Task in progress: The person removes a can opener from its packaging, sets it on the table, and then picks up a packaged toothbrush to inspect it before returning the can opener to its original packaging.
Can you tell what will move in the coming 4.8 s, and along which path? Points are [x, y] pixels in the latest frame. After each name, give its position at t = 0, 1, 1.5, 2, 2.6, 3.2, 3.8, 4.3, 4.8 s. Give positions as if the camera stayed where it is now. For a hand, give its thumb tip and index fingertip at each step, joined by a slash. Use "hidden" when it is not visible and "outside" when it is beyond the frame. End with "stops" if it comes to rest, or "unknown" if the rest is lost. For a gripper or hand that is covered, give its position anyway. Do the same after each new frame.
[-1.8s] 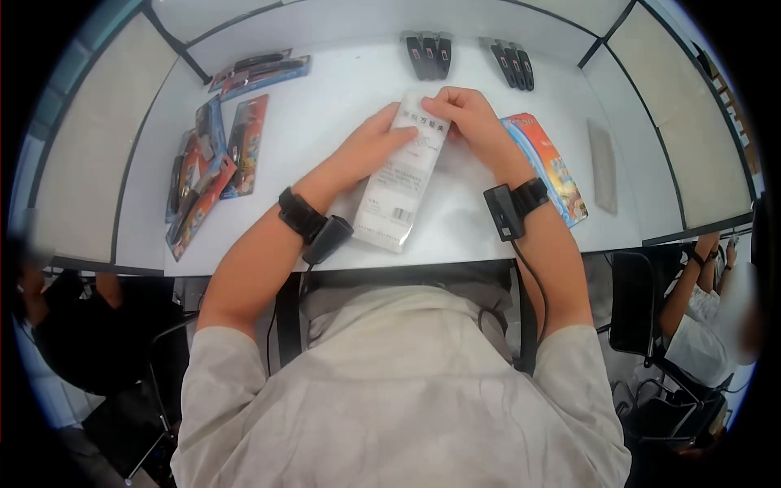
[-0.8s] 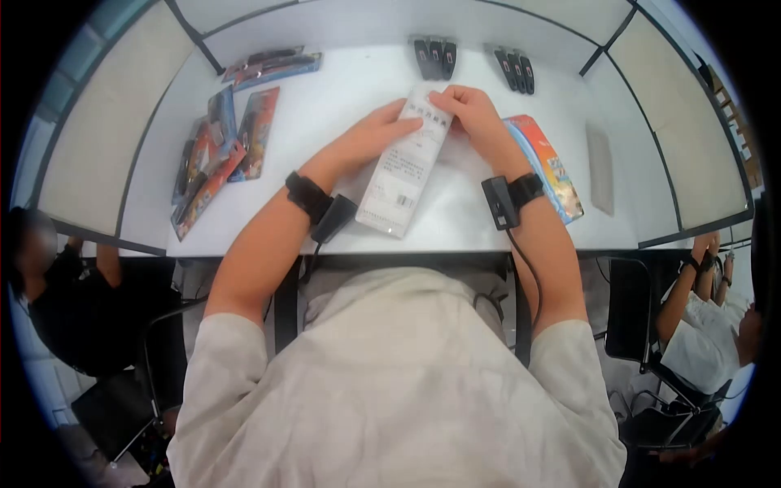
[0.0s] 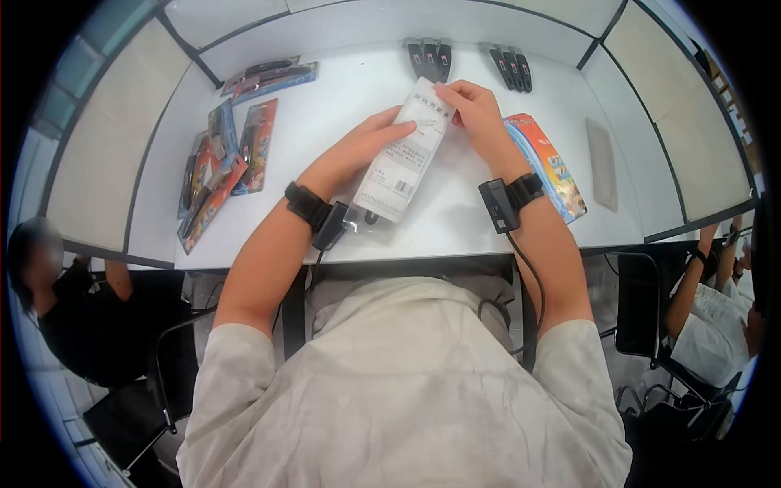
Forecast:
colorful printed backing card: [406, 151] [444, 100] [473, 76] [523, 65] [536, 157] [538, 155] [545, 163] stops
clear plastic blister shell: [389, 174] [384, 180] [383, 175] [392, 171] [398, 173] [398, 174] [396, 168] [365, 143] [365, 152]
black-handled can opener: [375, 210] [386, 177] [389, 174] [387, 171] [388, 172] [387, 172] [385, 165] [357, 144] [359, 158]
left hand: [417, 125]/[420, 118] [412, 129]/[421, 119] [411, 129]/[426, 121] [409, 127]/[426, 117] [410, 130]/[426, 122] [409, 131]/[426, 120] [401, 114]/[425, 111] [376, 107]/[389, 107] [389, 130]/[388, 107]
right hand: [439, 86]/[441, 99] [463, 74]/[456, 78] [471, 72]/[463, 75] [536, 92]/[559, 87] [536, 174]/[563, 150] [546, 183]/[548, 161] [508, 161]/[515, 135] [430, 100]/[425, 104] [438, 93]/[432, 99]

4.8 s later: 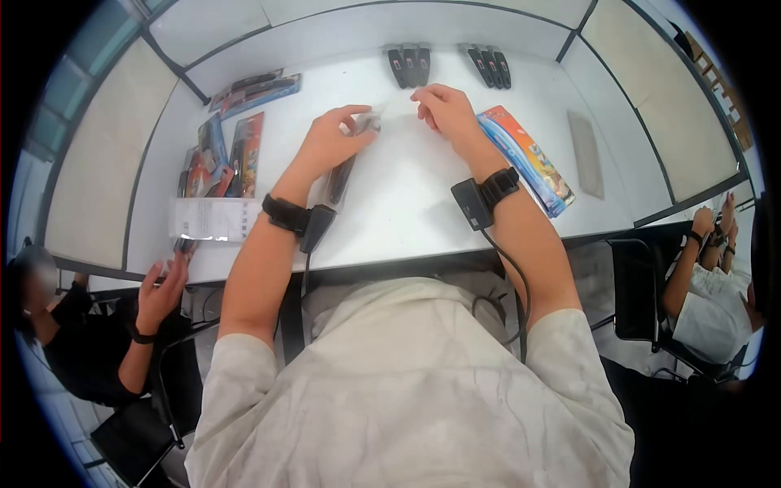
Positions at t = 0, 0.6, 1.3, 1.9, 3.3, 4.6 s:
clear plastic blister shell: [351, 159] [370, 169] [411, 169] [415, 167] [588, 151] [588, 151]
black-handled can opener: [345, 165] [369, 170] [434, 153] stops
colorful printed backing card: [214, 220] [214, 220] [242, 207] [266, 137] [345, 131] [380, 144]
clear plastic blister shell: hidden hidden [241, 210] [259, 141] [347, 133] [370, 148]
black-handled can opener: hidden hidden hidden [271, 156] [349, 135] [364, 159]
left hand: [373, 136]/[371, 113] [382, 162]/[371, 121] [245, 218]/[251, 167] [264, 149]/[260, 101] [334, 96]/[375, 105] [358, 108]/[403, 131]
right hand: [418, 97]/[413, 102] [421, 94]/[417, 101] [410, 109]/[414, 112] [396, 133]/[403, 126] [550, 82]/[552, 77] [422, 87]/[419, 102]

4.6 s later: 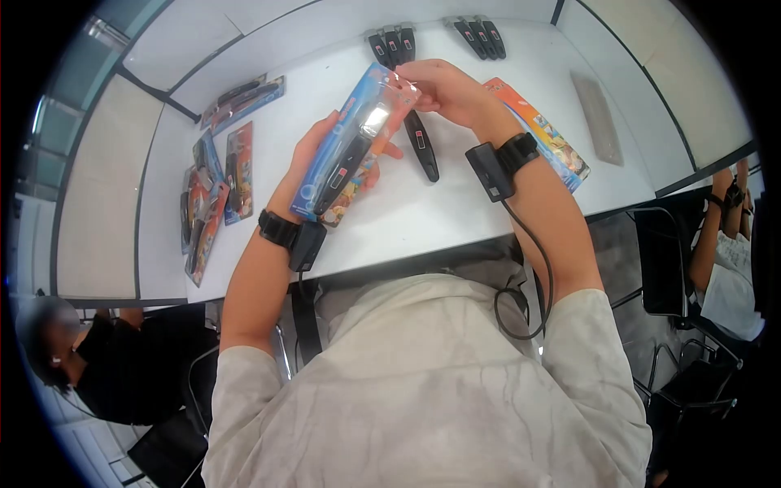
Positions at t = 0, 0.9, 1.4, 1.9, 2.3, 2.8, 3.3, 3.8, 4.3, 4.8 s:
colorful printed backing card: [355, 143] [361, 140] [374, 120] [376, 115] [334, 106] [287, 98] [264, 107] [278, 107] [250, 102] [249, 101]
clear plastic blister shell: [355, 145] [358, 145] [358, 145] [358, 144] [356, 131] [325, 99] [306, 84] [313, 81] [299, 71] [293, 76]
black-handled can opener: [350, 157] [354, 155] [354, 157] [354, 156] [368, 136] [341, 97] [316, 76] [325, 70] [337, 54] [360, 56]
left hand: [333, 106]/[389, 121] [336, 109]/[390, 123] [335, 108]/[394, 125] [336, 108]/[393, 126] [329, 106]/[365, 92] [320, 109]/[310, 74] [285, 100]/[284, 78] [297, 102]/[297, 81] [252, 99]/[270, 79] [252, 100]/[269, 79]
right hand: [401, 70]/[400, 87] [404, 70]/[399, 86] [418, 49]/[416, 66] [425, 47]/[414, 60] [417, 47]/[398, 51] [399, 66]/[391, 65] [381, 96]/[377, 64] [385, 74]/[377, 70] [396, 62]/[389, 50] [389, 71]/[383, 63]

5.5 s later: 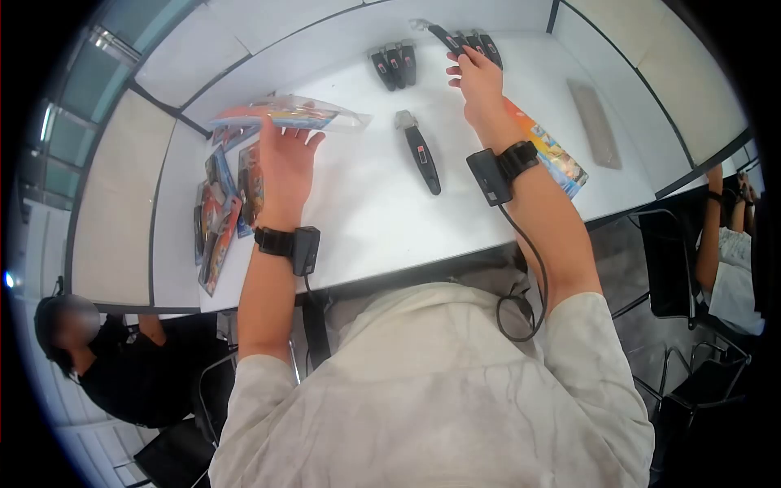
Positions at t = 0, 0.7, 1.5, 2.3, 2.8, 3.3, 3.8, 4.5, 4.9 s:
black-handled can opener: [420, 152] [420, 152] [420, 152] [413, 151] [353, 129] [326, 90] [326, 87] stops
colorful printed backing card: [273, 117] [280, 120] [289, 117] [286, 115] [250, 127] stops
clear plastic blister shell: [312, 113] [306, 144] [314, 142] [312, 141] [281, 143] [284, 141] stops
black-handled can opener: [444, 38] [377, 80] [446, 136] [425, 143] [363, 116] [340, 77] stops
left hand: [264, 119]/[290, 101] [273, 122]/[300, 111] [284, 118]/[316, 114] [282, 118]/[314, 111] [246, 128]/[270, 113] [250, 127]/[275, 114] [252, 126]/[282, 115] stops
right hand: [461, 55]/[458, 48] [396, 96]/[387, 71] [469, 178]/[451, 143] [430, 195]/[409, 151] [343, 172]/[351, 117] [313, 112]/[324, 77] [318, 99]/[329, 73] [318, 100]/[317, 81] [316, 102]/[318, 77]

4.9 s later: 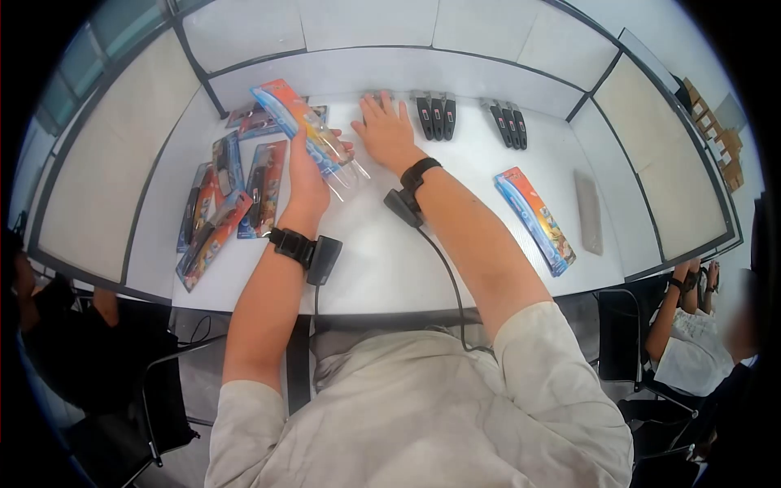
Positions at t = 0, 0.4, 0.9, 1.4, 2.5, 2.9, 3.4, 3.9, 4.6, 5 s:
colorful printed backing card: [301, 126] [337, 128] [412, 177] [426, 171] [455, 149] [474, 144] [479, 142] [478, 140] [435, 220] [435, 220]
clear plastic blister shell: [331, 155] [356, 151] [400, 208] [413, 204] [411, 209] [417, 206] [409, 199] [392, 168] [399, 156] [399, 117]
left hand: [299, 126]/[333, 129] [327, 130]/[352, 125] [393, 175]/[403, 180] [401, 178]/[407, 193] [406, 184]/[412, 208] [403, 189]/[393, 214] [386, 187]/[370, 211] [368, 172]/[352, 197] [386, 172]/[385, 183] [386, 176]/[388, 162]
right hand: [355, 124]/[364, 100] [385, 118]/[381, 138] [441, 117]/[425, 119] [451, 114]/[439, 119] [498, 110]/[490, 110] [519, 115]/[512, 119] [526, 120]/[519, 119] [521, 115]/[516, 112] [432, 127]/[430, 132] [397, 154]/[403, 152]

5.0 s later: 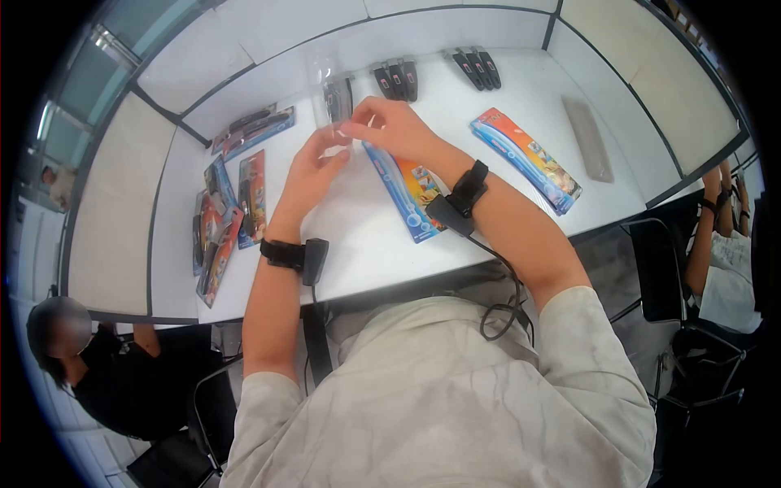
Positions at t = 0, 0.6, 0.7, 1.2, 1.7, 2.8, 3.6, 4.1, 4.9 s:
colorful printed backing card: [409, 184] [409, 184] [409, 184] [409, 184] [409, 184] [409, 184] [427, 176] [428, 159] [525, 153]
clear plastic blister shell: [332, 98] [373, 73] [399, 41] [605, 110] [586, 137] stops
left hand: [347, 156]/[346, 142] [337, 143]/[332, 132] [337, 142]/[328, 147] [348, 149]/[333, 162] [349, 151]/[332, 165] [353, 155]/[336, 169] stops
right hand: [347, 131]/[358, 127] [373, 92]/[377, 87] [394, 68]/[403, 56] [603, 120]/[612, 102] [588, 135]/[593, 121] [487, 174]/[500, 135] [454, 208]/[436, 142] [470, 182]/[450, 129] [536, 185]/[549, 155]

